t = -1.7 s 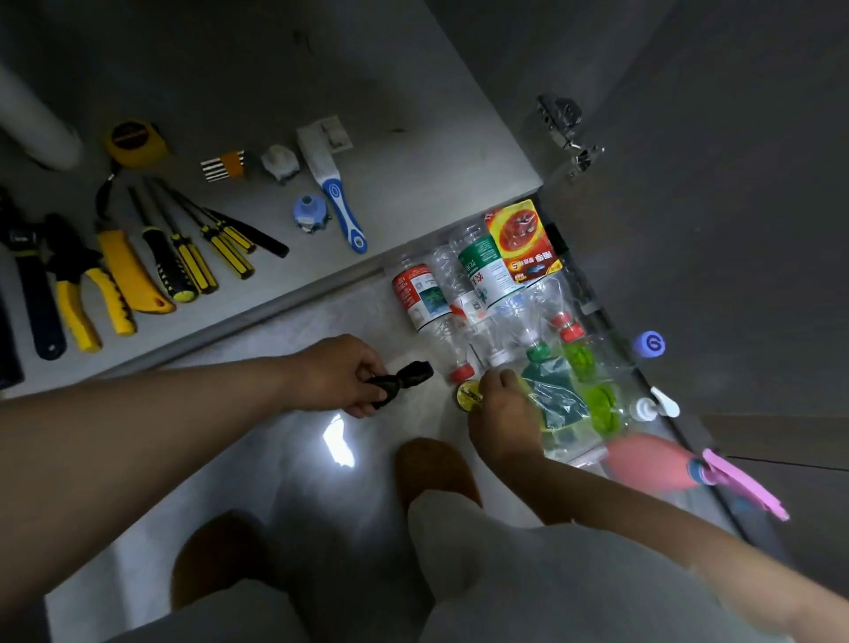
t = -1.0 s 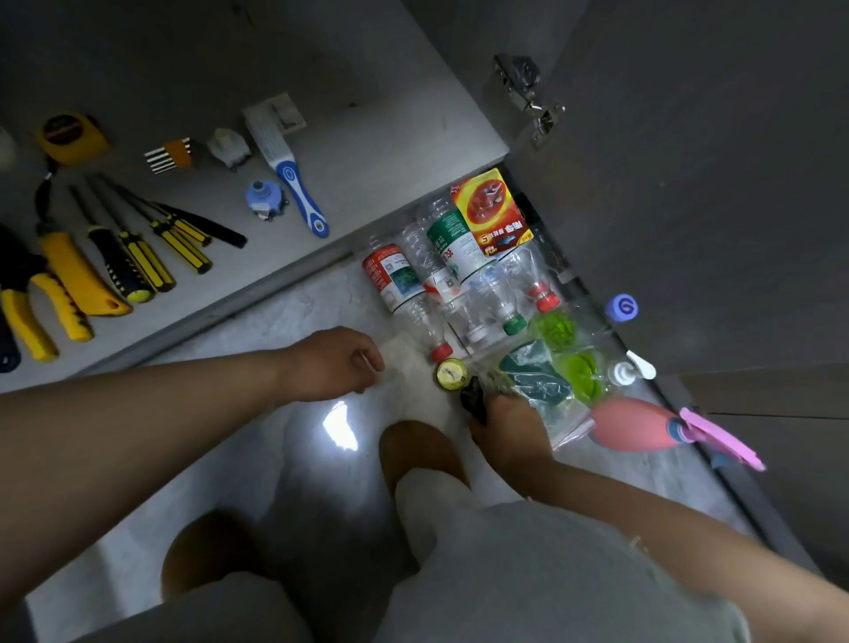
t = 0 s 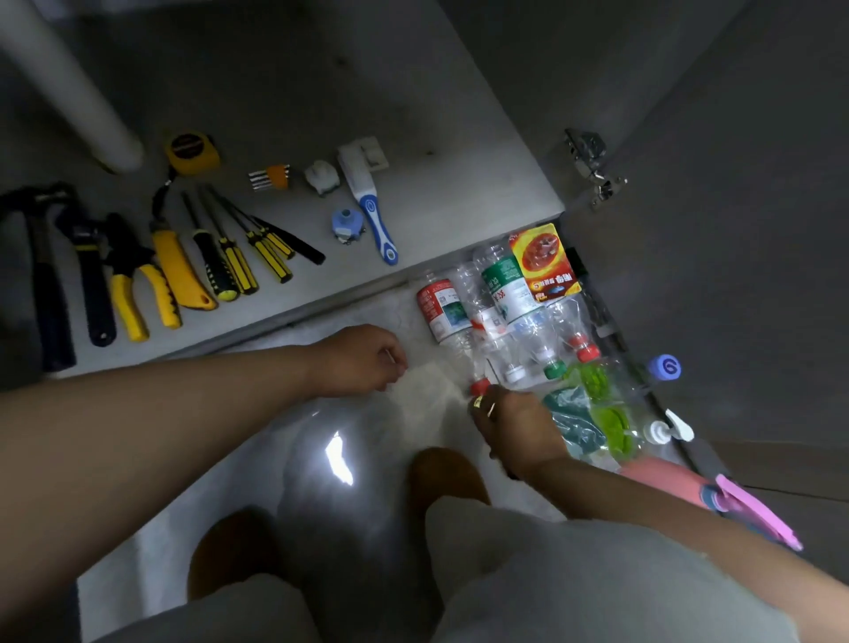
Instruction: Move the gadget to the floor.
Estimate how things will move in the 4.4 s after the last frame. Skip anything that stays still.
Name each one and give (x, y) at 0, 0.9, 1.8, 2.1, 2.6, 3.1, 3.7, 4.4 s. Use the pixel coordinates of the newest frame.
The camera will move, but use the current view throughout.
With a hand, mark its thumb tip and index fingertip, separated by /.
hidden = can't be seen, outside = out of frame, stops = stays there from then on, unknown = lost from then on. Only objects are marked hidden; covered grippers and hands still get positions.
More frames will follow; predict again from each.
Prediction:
blue and white brush: (367, 203) (387, 213) (396, 327) (379, 312) (379, 312) (379, 312) (389, 302) (460, 371)
small blue round gadget: (346, 224) (355, 225) (348, 318) (354, 334) (343, 369) (352, 340) (391, 319) (391, 319)
small white round gadget: (321, 176) (321, 176) (321, 176) (323, 179) (355, 268) (384, 366) (403, 350) (403, 350)
left hand: (398, 366)/(407, 364) (349, 247)/(361, 200) (354, 329)/(357, 297) (354, 343)/(355, 315) (347, 384)/(346, 360) (353, 349)/(354, 336) (385, 379)/(385, 340) (394, 357)/(393, 325)
right hand: (474, 403)/(482, 412) (387, 248)/(405, 244) (402, 309)/(408, 306) (343, 205)/(325, 166) (357, 253)/(360, 251) (392, 366)/(380, 358) (407, 341)/(410, 312) (449, 410)/(464, 357)

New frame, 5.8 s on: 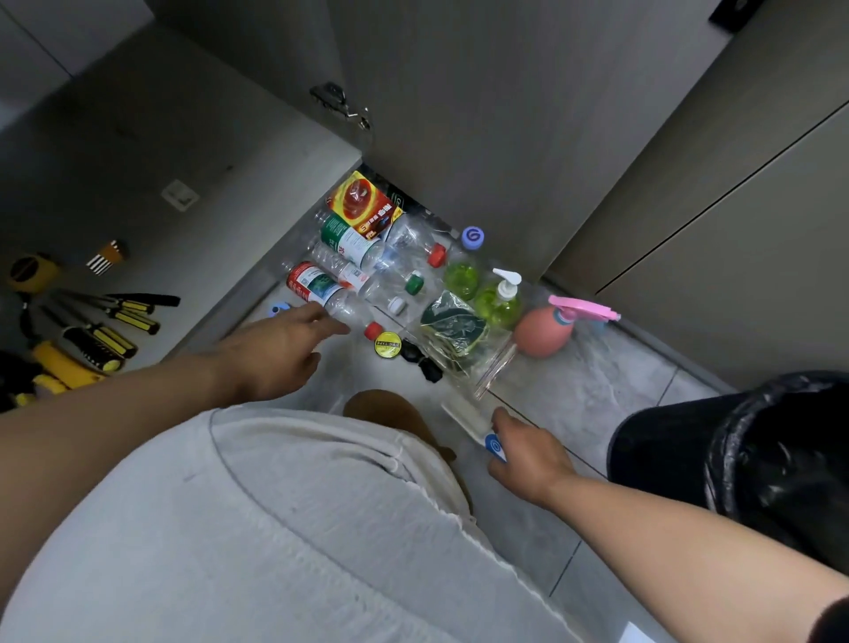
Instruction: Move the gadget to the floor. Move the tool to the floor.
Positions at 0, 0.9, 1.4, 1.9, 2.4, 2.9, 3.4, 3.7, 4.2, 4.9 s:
blue and white brush: (483, 434) (468, 354) (478, 360) (456, 347) hidden hidden hidden hidden hidden hidden
claw hammer: outside outside outside outside outside outside outside outside outside (201, 456)
black tweezers: (146, 298) (146, 298) (146, 298) (146, 298) (146, 298) (146, 298) (146, 298) (146, 296) (138, 306) (259, 393)
left hand: (319, 359)/(352, 325) (399, 381)/(442, 334) (410, 382)/(450, 344) (400, 381)/(436, 338) (226, 366)/(270, 319) (91, 382)/(99, 348) (31, 407)/(2, 393) (19, 429)/outside (2, 437)/(8, 431) (218, 462)/(219, 463)
right hand: (497, 461)/(503, 434) (477, 368)/(484, 362) (494, 387)/(493, 363) (467, 379)/(465, 363) (419, 349)/(424, 353) (201, 291)/(197, 284) (126, 327)/(114, 307) (163, 301)/(151, 282) (165, 323)/(163, 314) (274, 416)/(274, 407)

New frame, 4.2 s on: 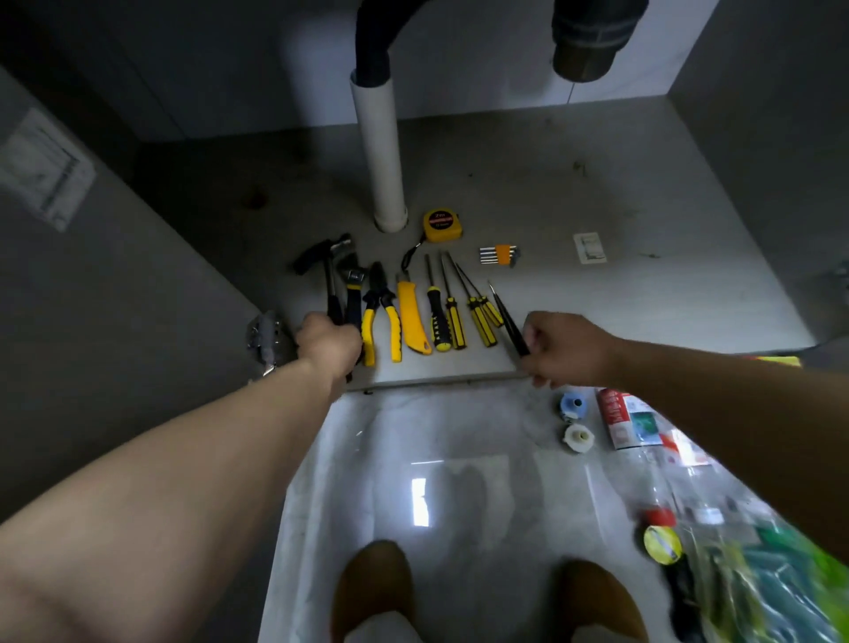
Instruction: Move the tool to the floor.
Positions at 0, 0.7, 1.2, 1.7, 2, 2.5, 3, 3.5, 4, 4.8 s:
claw hammer: (333, 302) (441, 488) (445, 475) stops
black tweezers: (509, 323) (519, 481) (508, 469) (489, 485) stops
adjustable wrench: (353, 300) (353, 300) (353, 300) (353, 300) (353, 300) (354, 302) (351, 358) (402, 486) (420, 482) (422, 484)
small yellow and black screwdriver: (484, 301) (484, 301) (484, 301) (484, 301) (484, 301) (494, 306) (526, 408) (526, 498) (516, 480) (485, 481)
left hand: (345, 337)/(346, 331) (451, 511)/(445, 508) (463, 502)/(469, 498) (401, 387)/(410, 380) (349, 341)/(337, 324) (354, 335)/(344, 331) (358, 404)/(352, 407) (397, 525)/(388, 526) (405, 513)/(409, 496) (397, 328)/(363, 315)
right hand: (527, 362)/(532, 353) (521, 516)/(529, 509) (513, 499)/(523, 483) (507, 373)/(506, 383) (497, 316)/(500, 304) (508, 322)/(514, 320) (525, 434)/(532, 431) (518, 512)/(534, 514) (525, 495)/(536, 494) (479, 330)/(489, 322)

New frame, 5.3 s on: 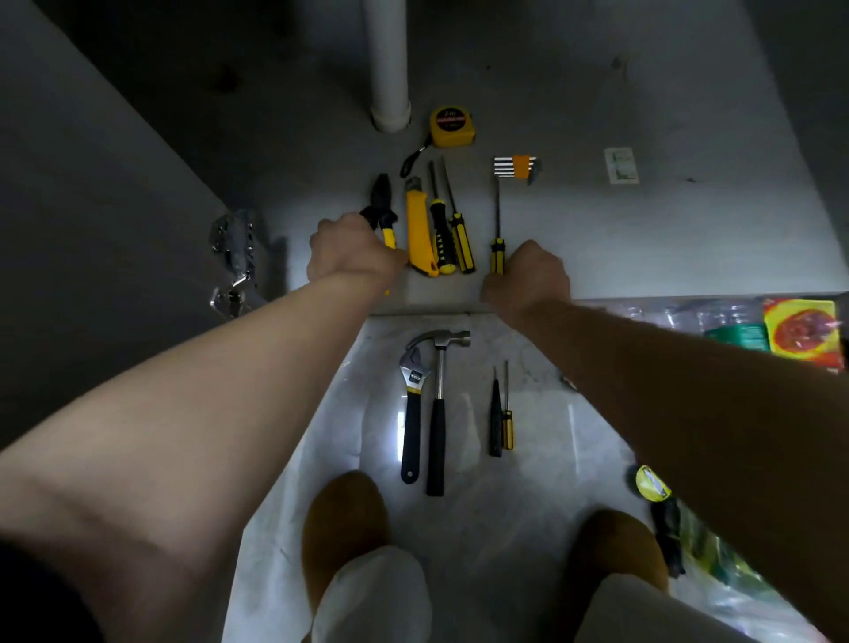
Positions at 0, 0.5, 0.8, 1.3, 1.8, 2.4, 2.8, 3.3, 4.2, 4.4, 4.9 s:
yellow-handled pliers: (379, 223) (394, 377) (365, 401) (380, 396) (387, 399) stops
yellow and black screwdriver: (497, 244) (485, 394) (473, 416) (465, 421) stops
yellow utility knife: (419, 229) (419, 229) (419, 229) (419, 229) (417, 228) (401, 224) (397, 345) (333, 394) (339, 391) stops
yellow and black screwdriver: (458, 223) (458, 223) (458, 223) (458, 223) (458, 223) (493, 253) (495, 382) (478, 417) (501, 404) stops
thick black-grip screwdriver: (440, 225) (440, 225) (440, 225) (440, 225) (440, 225) (440, 225) (440, 225) (440, 225) (441, 220) (435, 225) (465, 275)
hex key set in orange holder: (516, 167) (516, 167) (516, 167) (516, 167) (516, 167) (516, 167) (516, 167) (516, 167) (516, 167) (513, 167) (523, 238)
left hand: (404, 254)/(362, 238) (409, 419)/(379, 380) (399, 427)/(354, 404) (392, 413)/(364, 393) (422, 256)/(413, 218) (402, 251)/(399, 252) (399, 368)/(396, 353) (347, 422)/(334, 407) (471, 243)/(454, 209) (455, 253)/(451, 227) (480, 307)/(479, 283)
right hand: (495, 277)/(511, 269) (472, 429)/(482, 423) (462, 448)/(473, 445) (480, 437)/(480, 430) (487, 276)/(475, 245) (502, 273)/(515, 245) (492, 398)/(506, 391) (486, 434)/(488, 422) (511, 245)/(521, 218) (515, 220)/(520, 159) (529, 244)/(528, 209)

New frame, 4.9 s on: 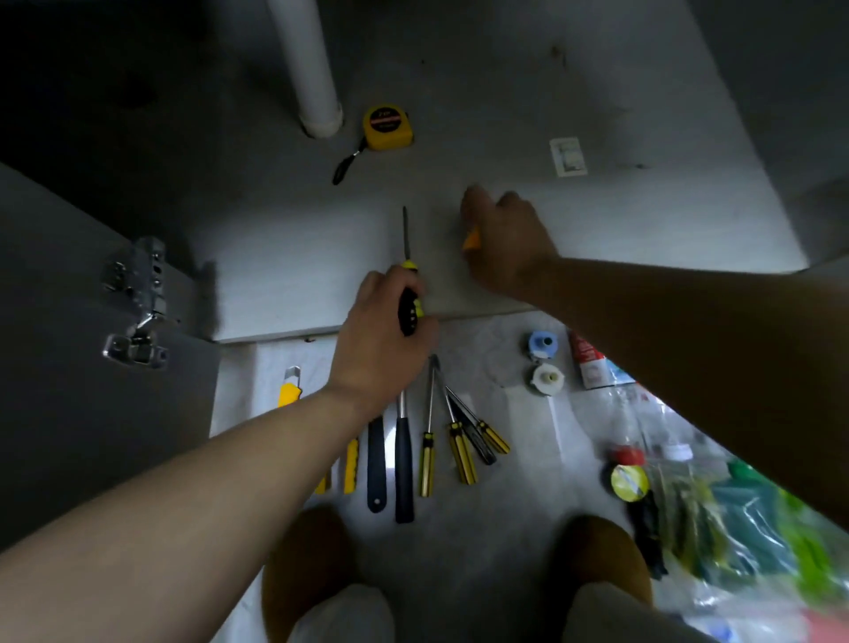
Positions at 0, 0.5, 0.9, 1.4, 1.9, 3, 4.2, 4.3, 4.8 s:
thick black-grip screwdriver: (409, 288) (409, 420) (416, 396) (517, 421) (526, 444) (510, 441) stops
hex key set in orange holder: (472, 240) (502, 385) (474, 337) stops
yellow tape measure: (387, 127) (387, 127) (387, 127) (387, 127) (387, 127) (387, 127) (520, 328) (548, 378) (537, 437)
left hand: (429, 320)/(425, 295) (418, 448)/(422, 432) (422, 424)/(431, 401) (511, 457)/(510, 412) (449, 484)/(496, 434) (384, 220)/(389, 161) (536, 360)/(532, 304) (523, 384)/(527, 347) (484, 400)/(501, 393)
right hand: (477, 247)/(474, 209) (500, 399)/(495, 389) (493, 359)/(492, 321) (506, 427)/(514, 430) (516, 451)/(533, 444) (470, 256)/(472, 228) (531, 334)/(534, 326) (557, 379)/(565, 375) (557, 445)/(549, 429)

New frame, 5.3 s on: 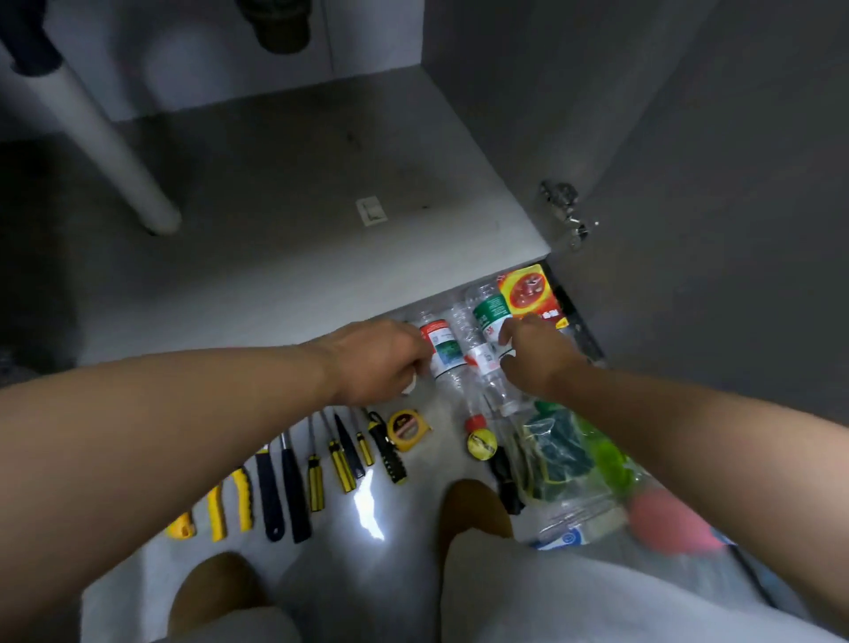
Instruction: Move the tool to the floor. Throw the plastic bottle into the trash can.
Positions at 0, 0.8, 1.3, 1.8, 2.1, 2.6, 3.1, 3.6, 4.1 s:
green-label plastic bottle: (499, 323) (463, 359) (433, 357) (453, 329) (557, 268) outside outside outside outside
red-label plastic bottle: (547, 345) (547, 345) (537, 323) (559, 313) (628, 301) outside outside outside outside
left hand: (416, 364)/(428, 369) (488, 352)/(481, 351) (458, 354)/(452, 343) (489, 325)/(481, 317) (622, 281)/(605, 271) outside outside outside unknown
right hand: (508, 360)/(507, 342) (461, 395)/(476, 391) (537, 357)/(562, 317) (566, 335)/(597, 312) (630, 328)/(640, 311) outside outside outside outside

